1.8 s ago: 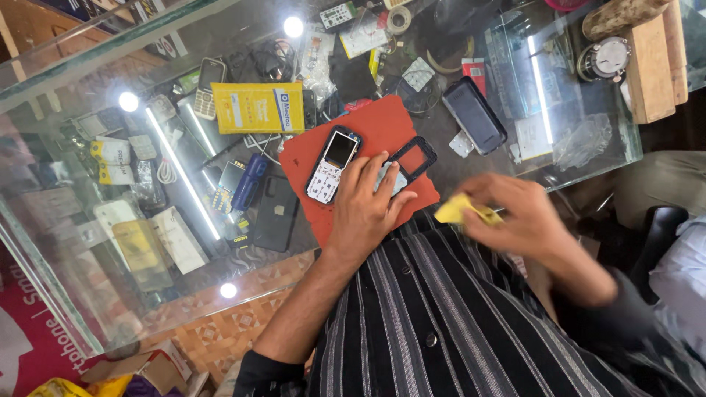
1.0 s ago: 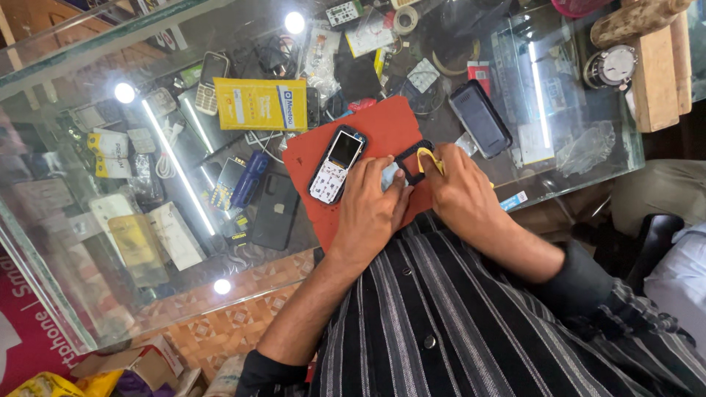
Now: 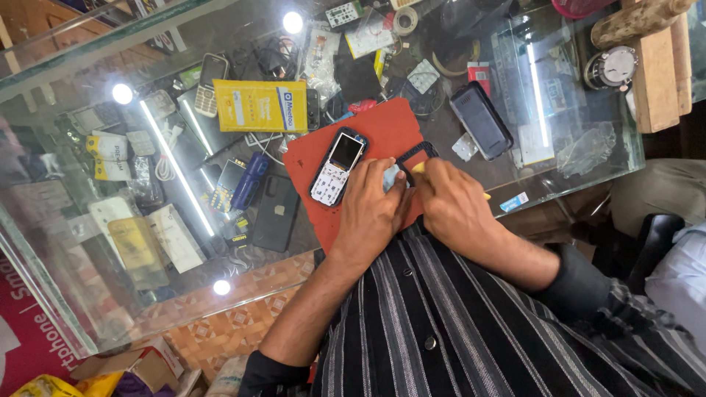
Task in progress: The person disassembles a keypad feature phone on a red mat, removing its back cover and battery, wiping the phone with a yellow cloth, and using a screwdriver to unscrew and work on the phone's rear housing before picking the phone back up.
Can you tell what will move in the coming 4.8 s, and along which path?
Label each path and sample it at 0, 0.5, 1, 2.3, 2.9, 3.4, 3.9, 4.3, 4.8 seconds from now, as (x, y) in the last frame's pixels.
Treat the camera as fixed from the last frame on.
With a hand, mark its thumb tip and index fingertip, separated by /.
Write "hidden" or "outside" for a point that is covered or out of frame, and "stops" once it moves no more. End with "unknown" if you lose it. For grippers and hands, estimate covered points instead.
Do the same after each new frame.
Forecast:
yellow cloth: (421, 168) (425, 156) (436, 182) (413, 196) stops
black phone front cover with keypad: (405, 170) (404, 170) (408, 171) (411, 165) (413, 164) (394, 159) (399, 155) (398, 156) (382, 166)
keypad feature phone body: (339, 168) (339, 168) (339, 168) (339, 168) (339, 168) (339, 168) (341, 160) (344, 155) (377, 169)
left hand: (408, 188)/(402, 173) (408, 189)/(401, 174) (408, 191)/(400, 173) (413, 186)/(403, 170) (417, 187)/(405, 170) (382, 171)/(395, 170) (349, 164)/(343, 153) (361, 171)/(334, 145) (343, 156)/(391, 143)
right hand: (425, 195)/(420, 176) (428, 181)/(420, 163) (449, 201)/(443, 186) (548, 289)/(628, 204) unknown

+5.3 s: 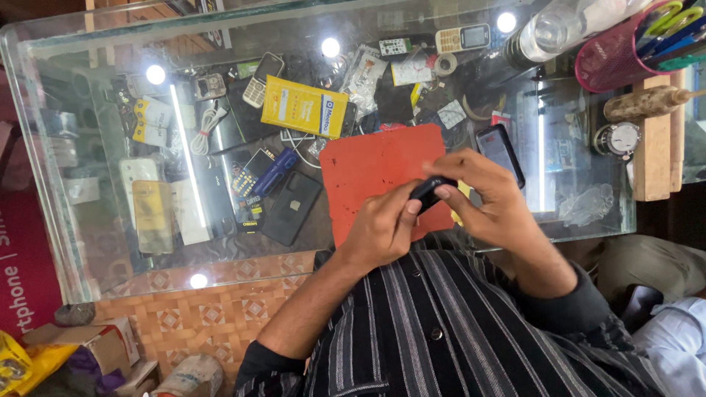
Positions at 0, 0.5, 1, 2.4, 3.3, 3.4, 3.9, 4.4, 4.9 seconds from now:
black phone front cover with keypad: (428, 194) (410, 232) (433, 216) (446, 214) (432, 220) (433, 222) (439, 237) (439, 220) hidden
keypad feature phone body: (426, 194) (410, 232) (433, 213) (443, 209) (430, 213) (432, 214) (436, 226) (432, 220) (387, 182)
left hand: (413, 198)/(420, 182) (407, 206)/(429, 215) (425, 228)/(430, 198) (408, 225)/(422, 205) (425, 235)/(411, 211) (419, 241)/(416, 206) (427, 257)/(433, 211) (434, 255)/(429, 198) (399, 199)/(396, 153)
right hand: (436, 197)/(433, 159) (438, 246)/(426, 209) (448, 217)/(451, 196) (458, 220)/(459, 204) (428, 228)/(442, 205) (440, 228)/(448, 204) (467, 222)/(448, 209) (450, 201)/(421, 196) (480, 177)/(514, 151)

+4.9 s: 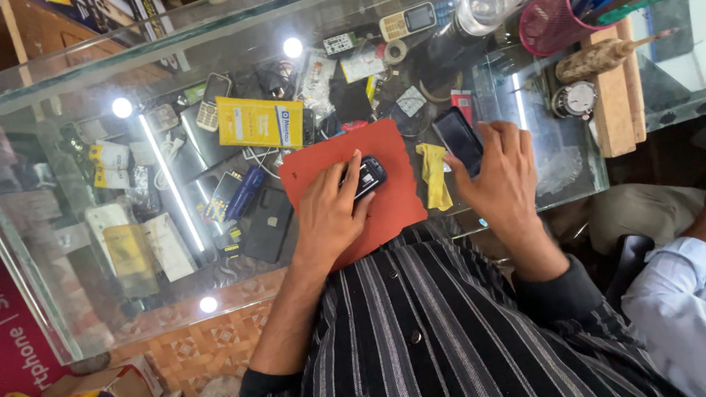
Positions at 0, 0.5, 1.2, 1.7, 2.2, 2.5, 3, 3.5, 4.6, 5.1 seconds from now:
keypad feature phone body: (357, 182) (367, 176) (369, 177) (370, 175) stops
dark phone back cover: (460, 140) (450, 140) (448, 139) (448, 139) (448, 139) (448, 139) (448, 139) (440, 150) stops
left hand: (373, 197)/(359, 152) (374, 193)/(366, 153) (374, 189)/(366, 159) (372, 186)/(363, 156) (373, 183)/(364, 154) (376, 182)/(366, 153) (382, 183)/(370, 153) (378, 185)/(367, 155) stops
right hand: (448, 160)/(476, 128) (458, 151)/(468, 134) (630, 45)/(650, 22) (626, 16)/(628, 6) unknown

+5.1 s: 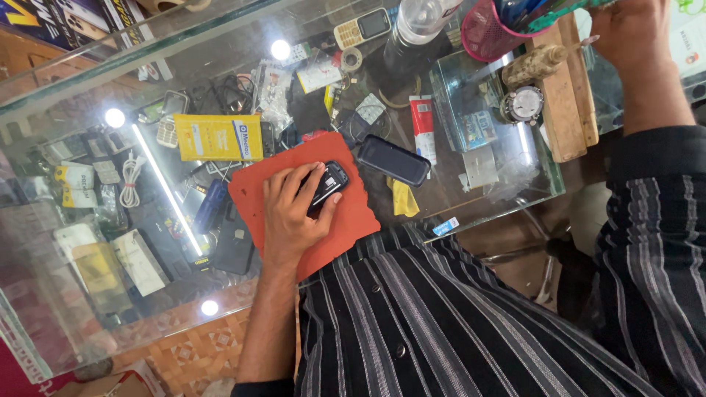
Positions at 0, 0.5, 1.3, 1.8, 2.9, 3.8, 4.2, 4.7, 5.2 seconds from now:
left hand: (337, 195)/(322, 167) (343, 195)/(327, 163) (402, 170)/(393, 125) (402, 162)/(397, 124) (347, 179)/(334, 151) (373, 181)/(368, 155) (395, 164)/(396, 149) (379, 156)/(382, 144) (390, 161)/(391, 155)

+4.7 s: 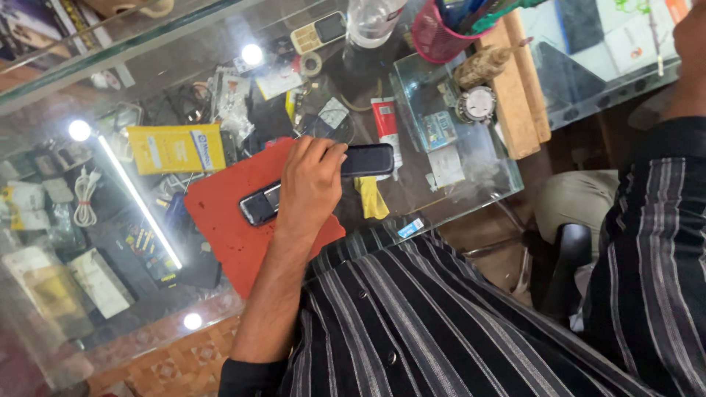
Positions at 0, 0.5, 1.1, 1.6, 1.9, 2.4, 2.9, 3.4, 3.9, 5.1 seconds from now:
orange precision screwdriver: hidden hidden (431, 160) (415, 134) (433, 133) (431, 143) (325, 214) (313, 212) (267, 188) (248, 193)
left hand: (343, 160)/(345, 148) (355, 164)/(356, 158) (334, 168)/(326, 166) (362, 163)/(362, 157) (377, 156)/(378, 150) (366, 167)/(362, 162) (298, 224)/(268, 225) (303, 213)/(271, 211) (257, 210)/(242, 196) (295, 206)/(239, 189)

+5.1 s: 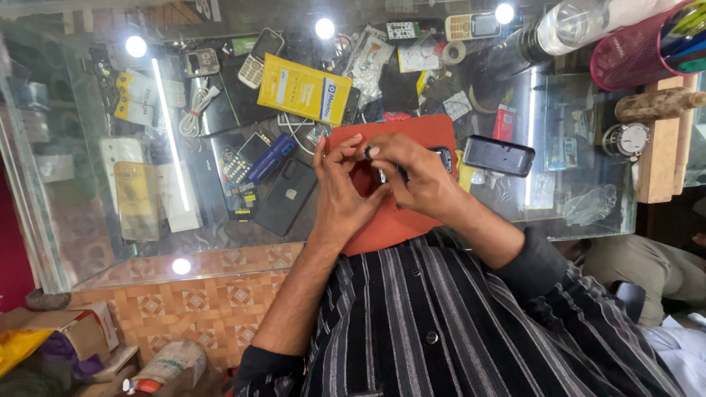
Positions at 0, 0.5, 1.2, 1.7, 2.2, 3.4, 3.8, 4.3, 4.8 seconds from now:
keypad feature phone body: (414, 168) (414, 168) (414, 168) (414, 168) (414, 168) (419, 170) (380, 188) (406, 176) (423, 178)
orange precision screwdriver: (372, 156) (374, 161) (374, 161) (377, 161) (383, 162) (485, 169) (465, 186) (459, 184) (435, 183)
left hand: (391, 183)/(355, 149) (390, 183)/(354, 148) (384, 183)/(352, 148) (383, 185)/(351, 149) (385, 182)/(353, 153) (385, 185)/(379, 156) (360, 150)/(364, 142) (387, 174)/(371, 132) (389, 188)/(390, 158)
right hand: (375, 169)/(382, 153) (374, 167)/(379, 153) (377, 166)/(375, 156) (372, 169)/(388, 153) (380, 170)/(392, 159) (461, 177)/(522, 157) (446, 193)/(503, 178) (437, 194)/(489, 171) (423, 190)/(452, 168)

